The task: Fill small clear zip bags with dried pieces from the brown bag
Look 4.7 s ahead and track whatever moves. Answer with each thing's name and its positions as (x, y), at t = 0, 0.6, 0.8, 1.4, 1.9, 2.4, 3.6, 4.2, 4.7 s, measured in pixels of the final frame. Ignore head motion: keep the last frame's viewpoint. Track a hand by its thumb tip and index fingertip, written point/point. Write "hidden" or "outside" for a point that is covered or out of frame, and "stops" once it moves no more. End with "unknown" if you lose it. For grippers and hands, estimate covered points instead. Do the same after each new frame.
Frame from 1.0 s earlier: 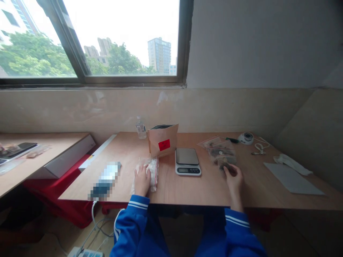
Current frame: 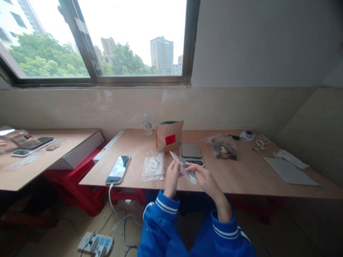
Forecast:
small clear zip bag: (184, 168) (177, 163) (179, 163) (183, 166) (182, 170) (188, 168) (168, 152) stops
left hand: (182, 162)/(183, 165) (184, 163)/(182, 171) (186, 164)/(185, 171) (183, 164)/(184, 173) (182, 168)/(182, 174) (180, 169)/(179, 176) (162, 150)/(166, 148) stops
right hand: (194, 170)/(187, 171) (186, 168)/(184, 170) (188, 167)/(185, 168) (184, 166)/(184, 168) (183, 168)/(181, 171) (199, 162)/(198, 165) unknown

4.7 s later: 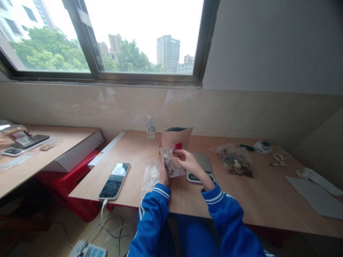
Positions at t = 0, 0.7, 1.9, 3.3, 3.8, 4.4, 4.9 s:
brown dried pieces: hidden hidden (171, 162) (185, 125) (177, 131) hidden hidden
right hand: (175, 159)/(174, 152) (167, 165)/(164, 161) (167, 163)/(165, 163) (180, 127)/(178, 122) (177, 132)/(173, 130) (183, 141)/(178, 139) (176, 172)/(169, 167)

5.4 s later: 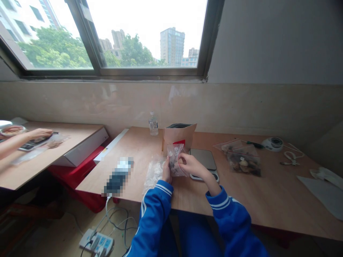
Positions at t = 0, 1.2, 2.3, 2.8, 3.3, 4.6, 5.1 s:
dark and pale dried pieces: hidden (174, 164) (179, 122) hidden hidden hidden hidden
right hand: (179, 164)/(176, 164) (174, 163)/(171, 161) (182, 121)/(179, 121) (183, 125)/(180, 125) (187, 144)/(182, 144) (171, 172)/(170, 169) (176, 165)/(173, 163)

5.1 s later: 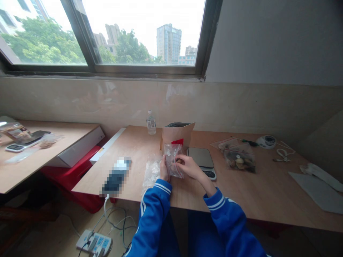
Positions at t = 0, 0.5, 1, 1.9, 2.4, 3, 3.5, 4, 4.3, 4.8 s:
small clear zip bag: (174, 161) (173, 159) (173, 159) (172, 159) (173, 158) (174, 159) (171, 159) (189, 163) (194, 167) (158, 173)
dark dried pieces: (177, 161) (178, 157) (186, 121) (183, 125) hidden hidden hidden hidden hidden hidden
small dried piece: hidden hidden hidden hidden hidden (179, 155) (182, 123) hidden hidden hidden
left hand: (165, 154)/(172, 153) (165, 154)/(173, 152) (164, 155)/(172, 152) (164, 155)/(171, 153) (165, 155)/(172, 153) (165, 154)/(172, 153) (163, 155)/(170, 154) (179, 154)/(182, 156) (182, 156)/(185, 160) (149, 165)/(150, 166)
right hand: (175, 164)/(172, 162) (175, 159)/(174, 157) (183, 123)/(183, 121) (184, 121)/(180, 122) (177, 161)/(173, 164) (180, 156)/(176, 157) (183, 125)/(181, 122) (189, 162)/(190, 162) (197, 164)/(196, 165) (226, 159)/(233, 154)

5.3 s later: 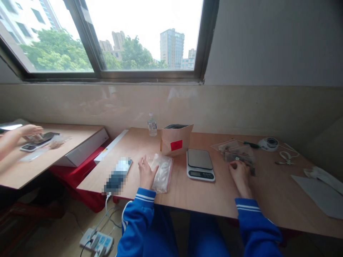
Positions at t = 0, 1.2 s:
clear zip bag of dried pieces: (240, 160) (206, 189)
left hand: (156, 164)/(148, 156) (201, 185)/(198, 186)
right hand: (231, 164)/(230, 166) (214, 171)/(215, 172)

